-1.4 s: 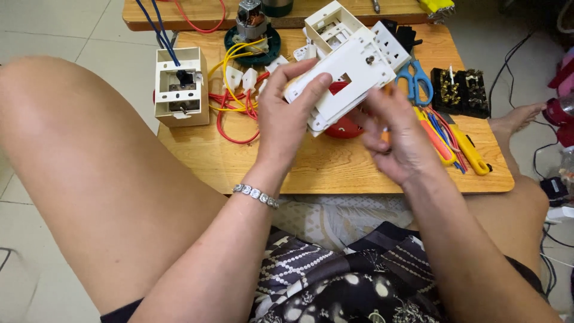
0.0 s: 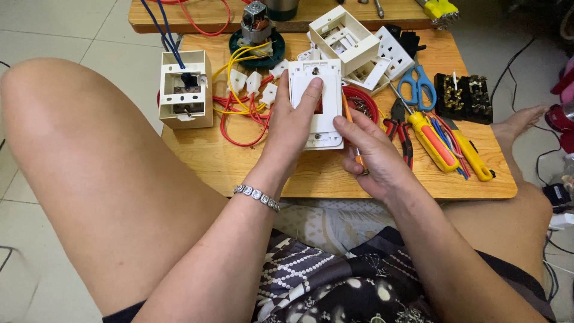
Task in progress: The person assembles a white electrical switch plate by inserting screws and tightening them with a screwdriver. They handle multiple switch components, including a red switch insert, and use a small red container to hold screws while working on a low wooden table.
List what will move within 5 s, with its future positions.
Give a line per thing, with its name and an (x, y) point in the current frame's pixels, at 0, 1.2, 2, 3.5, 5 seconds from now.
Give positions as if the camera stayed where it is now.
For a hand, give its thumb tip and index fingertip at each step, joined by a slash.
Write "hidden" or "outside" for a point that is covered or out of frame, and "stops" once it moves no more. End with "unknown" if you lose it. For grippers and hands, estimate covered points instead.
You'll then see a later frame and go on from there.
cream switch box with white mounting plate: (316, 103) (299, 108) (302, 102) stops
small orange screwdriver: (351, 126) (346, 118) (351, 135) (341, 135) (342, 137)
left hand: (323, 77)/(287, 73) (312, 109)/(284, 75) (307, 123)/(293, 81) stops
right hand: (335, 113)/(333, 107) (355, 135)/(351, 119) (352, 148)/(345, 127) (346, 149)/(346, 137) (340, 150)/(338, 135)

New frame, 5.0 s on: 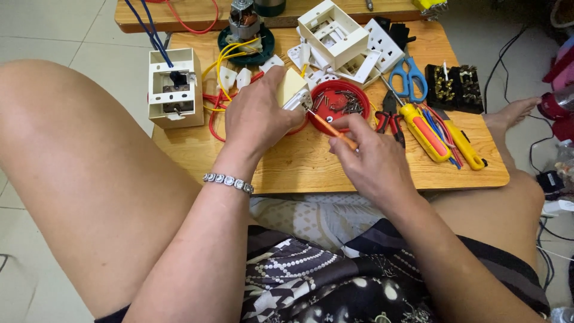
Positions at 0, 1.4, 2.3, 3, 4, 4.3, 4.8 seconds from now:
small orange screwdriver: (334, 131) (328, 126) (333, 127) (328, 129) (334, 130) (323, 125) (329, 128)
right hand: (331, 144)/(330, 129) (332, 137)/(336, 134) (339, 138)/(343, 132) (334, 132)/(332, 134) (337, 144)/(342, 132) (334, 138)/(331, 140) (333, 141)/(342, 132)

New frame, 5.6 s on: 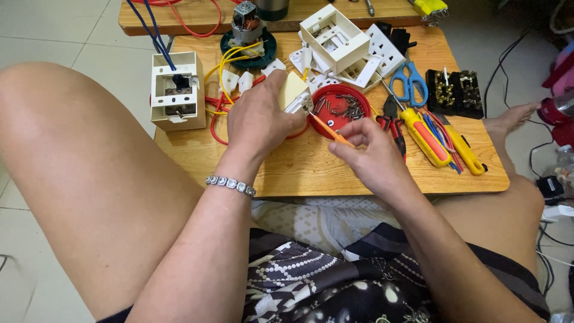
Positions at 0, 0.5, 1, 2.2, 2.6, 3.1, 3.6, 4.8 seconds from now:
right hand: (331, 150)/(339, 136) (339, 136)/(335, 146) (344, 131)/(332, 145) (340, 133)/(332, 142) (336, 142)/(332, 138) (336, 140)/(332, 144) (345, 131)/(330, 141) (343, 132)/(332, 140)

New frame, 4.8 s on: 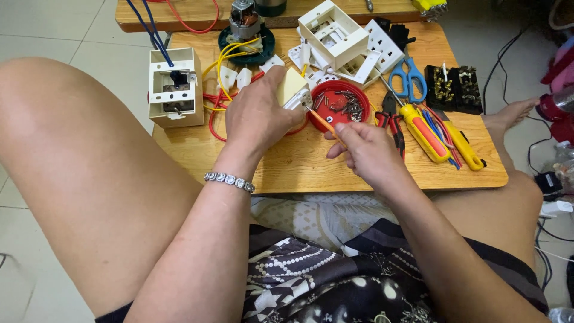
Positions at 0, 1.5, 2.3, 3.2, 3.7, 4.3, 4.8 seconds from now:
cream switch box with white mounting plate: (291, 93) (294, 95) (297, 89) (319, 113) (318, 117) (310, 113) (319, 111)
small orange screwdriver: (329, 128) (328, 124) (341, 124) (355, 134) (353, 136) (353, 115) (354, 124)
left hand: (299, 116)/(286, 79) (299, 119)/(286, 79) (308, 105)/(295, 63) (349, 94)/(292, 70) (347, 99)/(294, 76) (327, 87)/(289, 84) (284, 59)/(295, 65)
right hand: (343, 128)/(332, 136) (332, 135)/(329, 122) (355, 121)/(332, 120) (346, 103)/(341, 114) (345, 107)/(340, 117) (349, 110)/(343, 104) (351, 122)/(345, 120)

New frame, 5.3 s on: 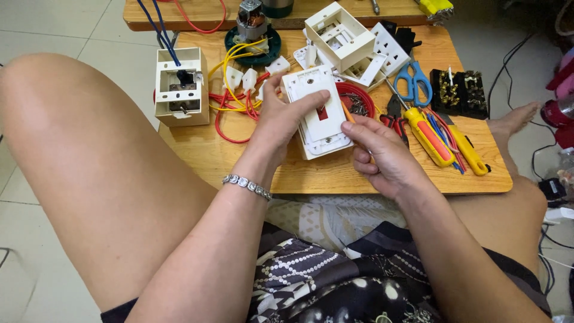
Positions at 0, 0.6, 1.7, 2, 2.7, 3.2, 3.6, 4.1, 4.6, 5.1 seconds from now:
cream switch box with white mounting plate: (317, 112) (302, 89) (310, 89) (311, 90) (303, 86) (318, 105) (316, 114) (320, 100) (322, 106) (315, 99)
small orange screwdriver: (352, 124) (337, 107) (343, 110) (345, 111) (360, 123) (363, 133) (353, 115) (377, 99) (386, 104) (392, 118)
left hand: (338, 92)/(288, 73) (323, 97)/(292, 75) (328, 101)/(303, 78) (330, 104)/(306, 82) (316, 94)/(290, 65) (301, 60)/(288, 75) (315, 64)/(292, 83) (292, 71)/(330, 87) (282, 72)/(329, 86) (277, 74)/(320, 81)
right hand: (343, 122)/(342, 117) (345, 124)/(340, 102) (350, 123)/(341, 107) (355, 118)/(342, 110) (358, 113)/(338, 105) (349, 104)/(350, 120) (342, 116)/(341, 123) (361, 103)/(358, 97) (370, 113)/(371, 105) (379, 136)/(403, 110)

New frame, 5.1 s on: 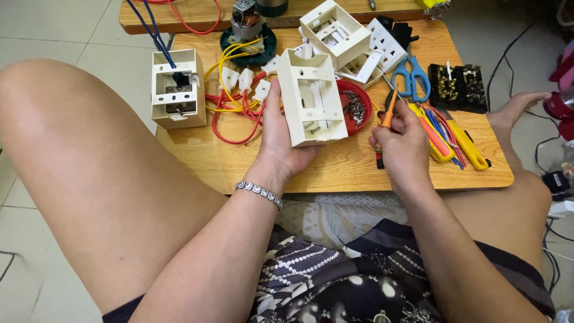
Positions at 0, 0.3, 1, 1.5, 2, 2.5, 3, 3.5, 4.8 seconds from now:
cream switch box with white mounting plate: (311, 97) (305, 97) (301, 92) (304, 101) (308, 93) (306, 99) (306, 100) (302, 92) (350, 107)
small orange screwdriver: (388, 115) (381, 115) (363, 134) (363, 134) (363, 134) (363, 134) (363, 134) hidden hidden
white switch cover frame: (361, 66) (361, 66) (361, 66) (354, 65) (355, 62) (407, 50) (393, 37) (307, 87) (347, 109)
left hand: (272, 73)/(316, 79) (269, 75)/(308, 82) (262, 69)/(296, 79) (281, 66)/(300, 84) (285, 80)/(298, 80) (284, 86)/(298, 85) (290, 84)/(299, 88) (297, 57)/(284, 73) (352, 108)/(345, 81)
right hand: (377, 133)/(400, 106) (370, 132)/(392, 106) (371, 96)/(371, 82) (359, 78)/(368, 75) (390, 72)/(396, 61) (445, 61)/(448, 54) (426, 69)/(423, 57) (341, 107)/(347, 92) (384, 86)/(362, 80)

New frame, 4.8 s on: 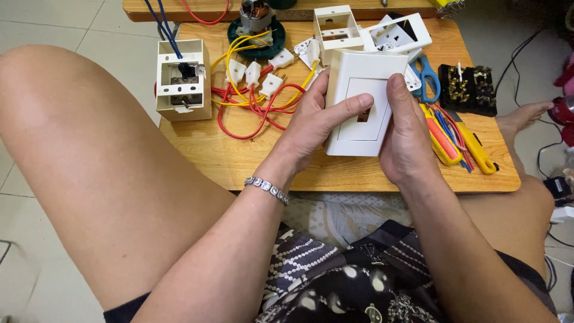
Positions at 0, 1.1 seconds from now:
left hand: (365, 104)/(358, 76) (350, 66)/(345, 70)
right hand: (401, 82)/(374, 76) (390, 76)/(369, 80)

